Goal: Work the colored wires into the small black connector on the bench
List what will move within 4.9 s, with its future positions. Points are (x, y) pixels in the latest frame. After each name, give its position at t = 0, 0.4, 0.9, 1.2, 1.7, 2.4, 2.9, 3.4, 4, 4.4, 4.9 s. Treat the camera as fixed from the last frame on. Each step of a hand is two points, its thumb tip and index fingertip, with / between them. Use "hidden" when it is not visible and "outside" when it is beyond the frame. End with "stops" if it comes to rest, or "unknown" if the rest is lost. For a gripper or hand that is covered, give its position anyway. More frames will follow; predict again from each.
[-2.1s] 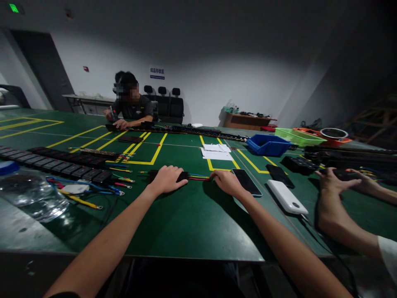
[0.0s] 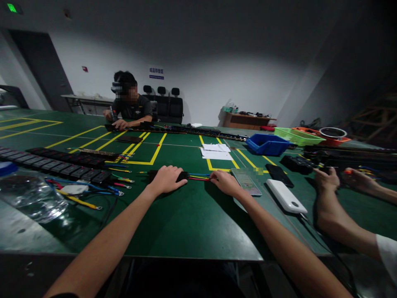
right hand: (212, 180)/(211, 179) (213, 180)/(211, 180) (214, 181)/(210, 181) (214, 179)/(211, 179) (213, 177)/(209, 175) (214, 176)/(211, 175) (211, 176)/(211, 177) (213, 172)/(210, 172) stops

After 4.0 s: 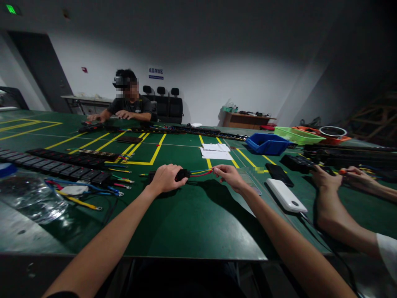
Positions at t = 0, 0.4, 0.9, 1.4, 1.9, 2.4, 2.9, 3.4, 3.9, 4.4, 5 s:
right hand: (213, 170)/(211, 172) (212, 169)/(212, 173) (214, 171)/(212, 175) (215, 170)/(214, 174) (215, 169)/(214, 168) (212, 169)/(213, 174) (210, 171)/(211, 175) (211, 175)/(208, 174) (208, 178)/(205, 174) (208, 181)/(203, 170) (212, 177)/(211, 173)

